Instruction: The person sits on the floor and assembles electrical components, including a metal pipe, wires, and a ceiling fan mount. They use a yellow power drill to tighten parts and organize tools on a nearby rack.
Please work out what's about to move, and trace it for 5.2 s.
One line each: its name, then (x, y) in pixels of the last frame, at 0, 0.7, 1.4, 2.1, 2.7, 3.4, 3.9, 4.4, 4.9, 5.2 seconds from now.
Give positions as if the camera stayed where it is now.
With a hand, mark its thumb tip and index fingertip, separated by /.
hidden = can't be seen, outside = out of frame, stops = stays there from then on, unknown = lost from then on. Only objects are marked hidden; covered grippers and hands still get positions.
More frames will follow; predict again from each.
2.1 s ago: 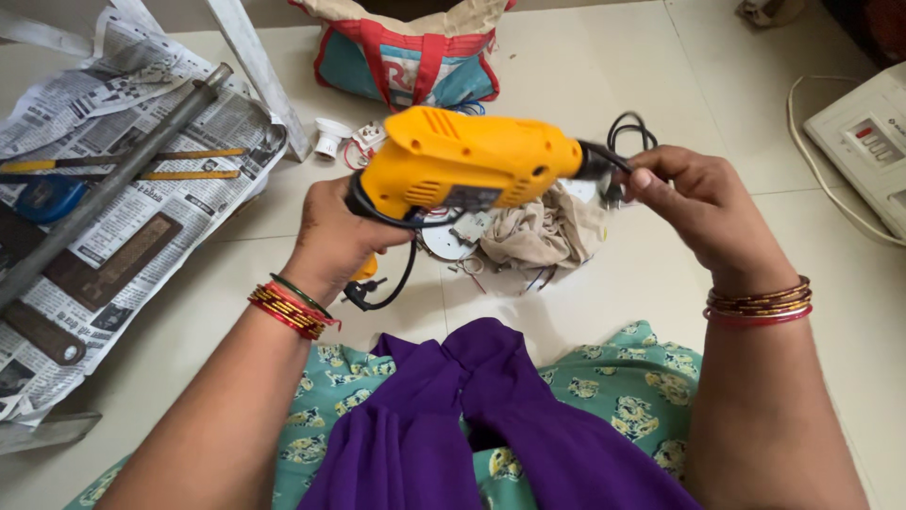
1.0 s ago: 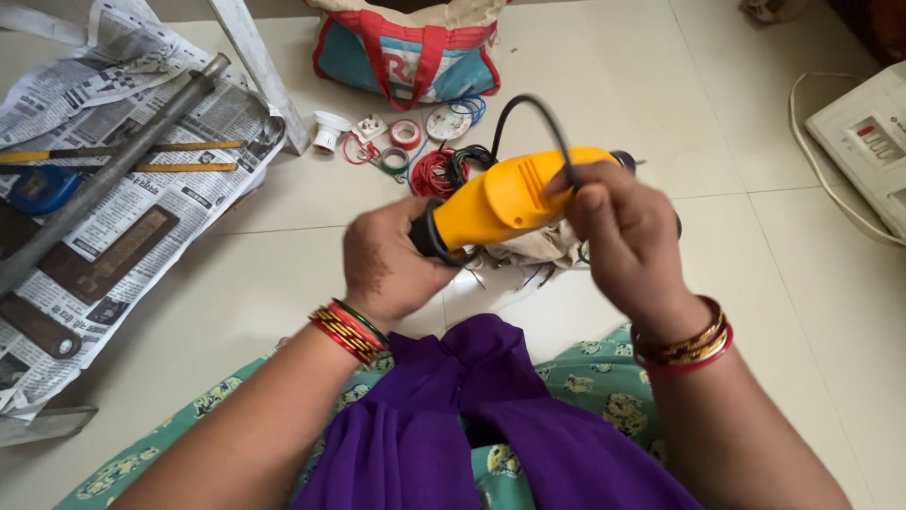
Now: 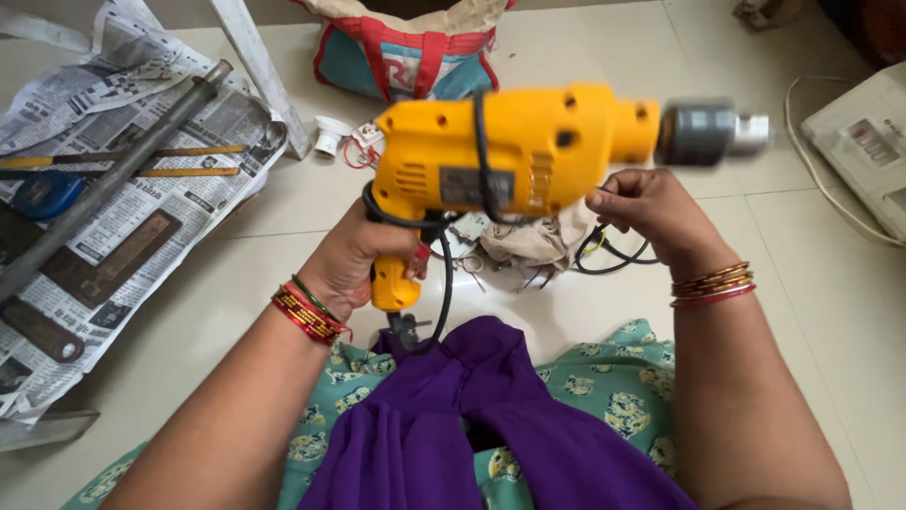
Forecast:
yellow power drill with black cord: (488, 156) (487, 224) (496, 183) (498, 159) (484, 131) (459, 121) (522, 199) (502, 147) (532, 158) (545, 169)
left hand: (409, 249)/(436, 217) (410, 271)/(422, 243) (448, 243)/(432, 205) (448, 236)/(432, 203) (425, 232)/(431, 184) (415, 225)/(417, 202) (465, 258)/(458, 215) (450, 247)/(448, 228) (448, 276)/(473, 231) (455, 271)/(475, 234)
right hand: (590, 199)/(598, 208) (629, 194)/(622, 204) (583, 190)/(561, 140) (572, 198)/(561, 195) (587, 193)/(584, 200) (601, 190)/(588, 162) (650, 161)/(622, 168) (518, 253)/(495, 270) (510, 234)/(498, 211) (500, 254)/(491, 211)

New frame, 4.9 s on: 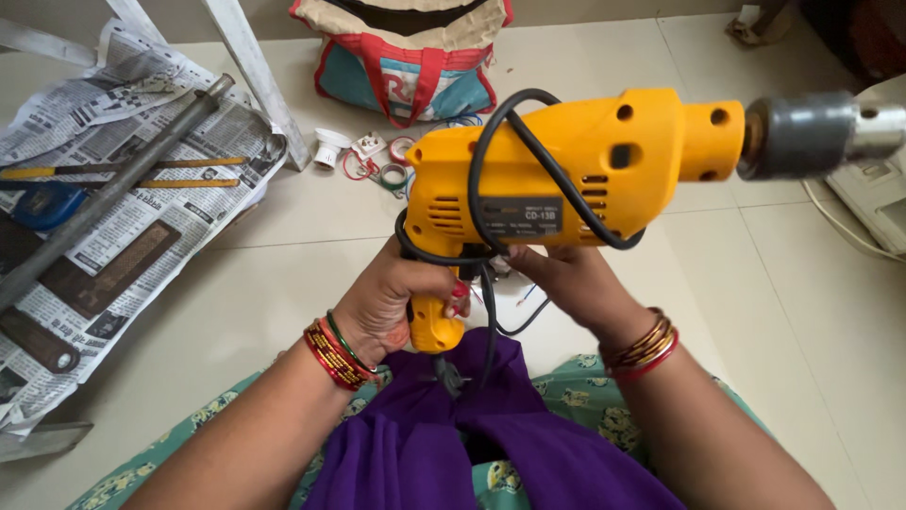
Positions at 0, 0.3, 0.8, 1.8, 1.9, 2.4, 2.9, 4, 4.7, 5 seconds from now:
yellow power drill with black cord: (531, 177) (543, 188) (562, 200) (513, 262) (505, 273) (510, 266) (470, 257) (541, 149) (687, 206) (723, 232)
left hand: (450, 290)/(474, 247) (456, 285)/(475, 250) (527, 315)/(518, 293) (501, 333)/(480, 179) (497, 347)/(488, 197) (496, 333)/(501, 240) (461, 221)/(468, 207) (472, 268)/(453, 247) (643, 86)/(614, 6) (740, 78)/(697, 29)
right hand: (510, 250)/(498, 227) (500, 269)/(491, 228) (621, 201)/(556, 168) (504, 297)/(492, 212) (500, 310)/(489, 211) (492, 299)/(511, 207) (483, 303)/(510, 200) (593, 198)/(618, 185) (748, 264)/(765, 215) (785, 301)/(786, 272)

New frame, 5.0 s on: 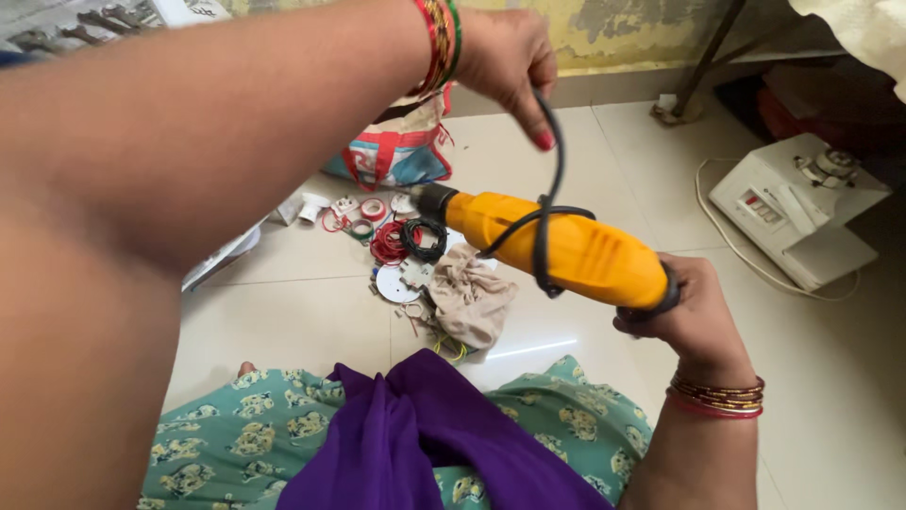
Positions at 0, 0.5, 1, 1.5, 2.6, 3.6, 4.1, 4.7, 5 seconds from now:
yellow power drill with black cord: (566, 255) (591, 239) (675, 145) (804, 128) (762, 244) (711, 174) (590, 311) (571, 352) (593, 334)
left hand: (540, 144)/(515, 114) (463, 142)/(457, 159) (559, 237)/(570, 245) (647, 176)/(598, 162) (614, 43)/(568, 80) outside/(777, 78) (705, 331)/(647, 265) (647, 337)/(639, 312) (676, 309)/(665, 283)
right hand: (615, 306)/(614, 283) (615, 309)/(611, 260) (633, 295)/(635, 224) (765, 252)/(828, 223) (745, 350)/(774, 256) (612, 285)/(690, 272) (610, 476)/(589, 244) (638, 361)/(583, 272) (659, 309)/(608, 268)

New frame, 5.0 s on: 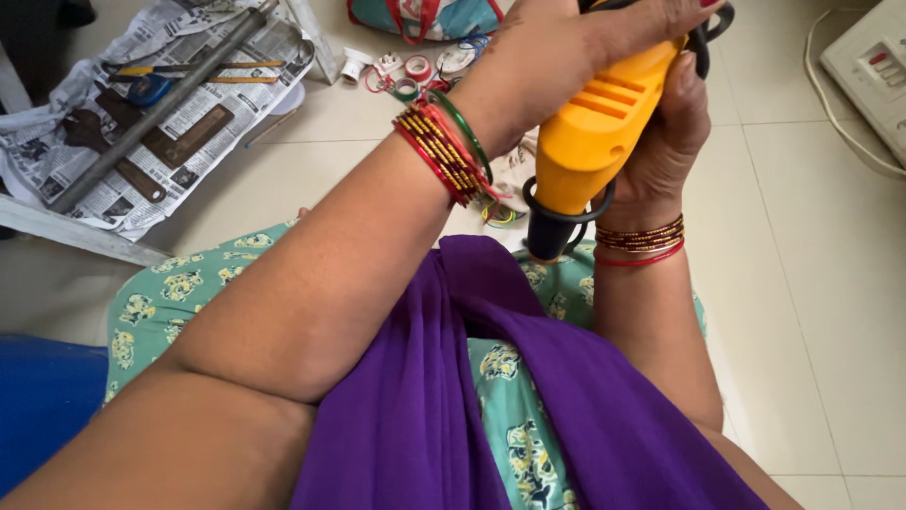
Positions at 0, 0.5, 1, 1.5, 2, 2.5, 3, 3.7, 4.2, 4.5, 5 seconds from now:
yellow power drill with black cord: (609, 92) (655, 20) (556, 2) outside hidden hidden hidden hidden hidden hidden hidden
left hand: (692, 10)/(694, 11) (649, 151)/outside (514, 117)/(513, 42) (312, 44)/outside outside unknown
right hand: (687, 64)/(641, 29) (718, 17)/outside (657, 11)/outside outside unknown

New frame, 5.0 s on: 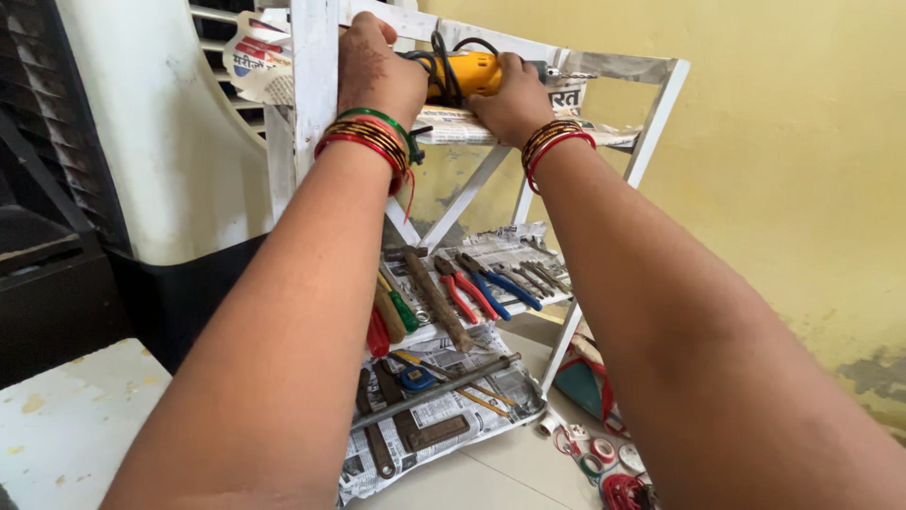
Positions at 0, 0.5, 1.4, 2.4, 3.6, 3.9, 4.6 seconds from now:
yellow power drill with black cord: (450, 78) (461, 76) (474, 83) stops
left hand: (402, 64)/(388, 35) (441, 75)/(413, 25) (476, 164)/(481, 102) (508, 214)/(472, 121) (502, 224)/(535, 137) (494, 260)/(527, 180) (451, 224)/(482, 150)
right hand: (471, 104)/(505, 56) (500, 105)/(506, 75) (543, 207)/(558, 141) (683, 289)/(710, 202) (688, 331)/(720, 229) (700, 353)/(722, 254) (595, 319)/(602, 234)

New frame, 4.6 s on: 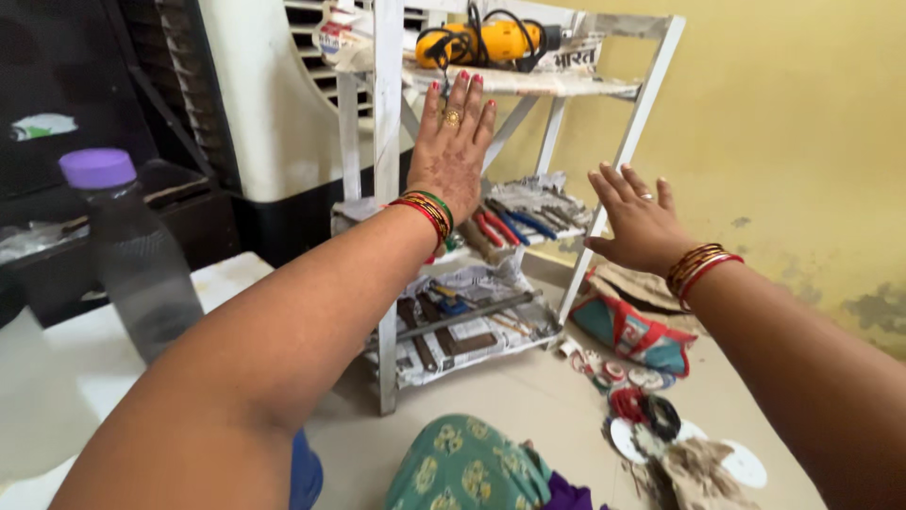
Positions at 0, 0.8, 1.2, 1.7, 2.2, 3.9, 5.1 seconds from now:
left hand: (468, 159)/(493, 96) (440, 87)/(447, 83) (441, 83)/(445, 78) (449, 92)/(449, 76) (459, 108)/(446, 86) unknown
right hand: (589, 243)/(596, 172) (564, 96)/(561, 87) (563, 95)/(562, 91) (564, 102)/(565, 95) (552, 127)/(570, 90) (796, 360)/(844, 290) (693, 478)/(701, 437)

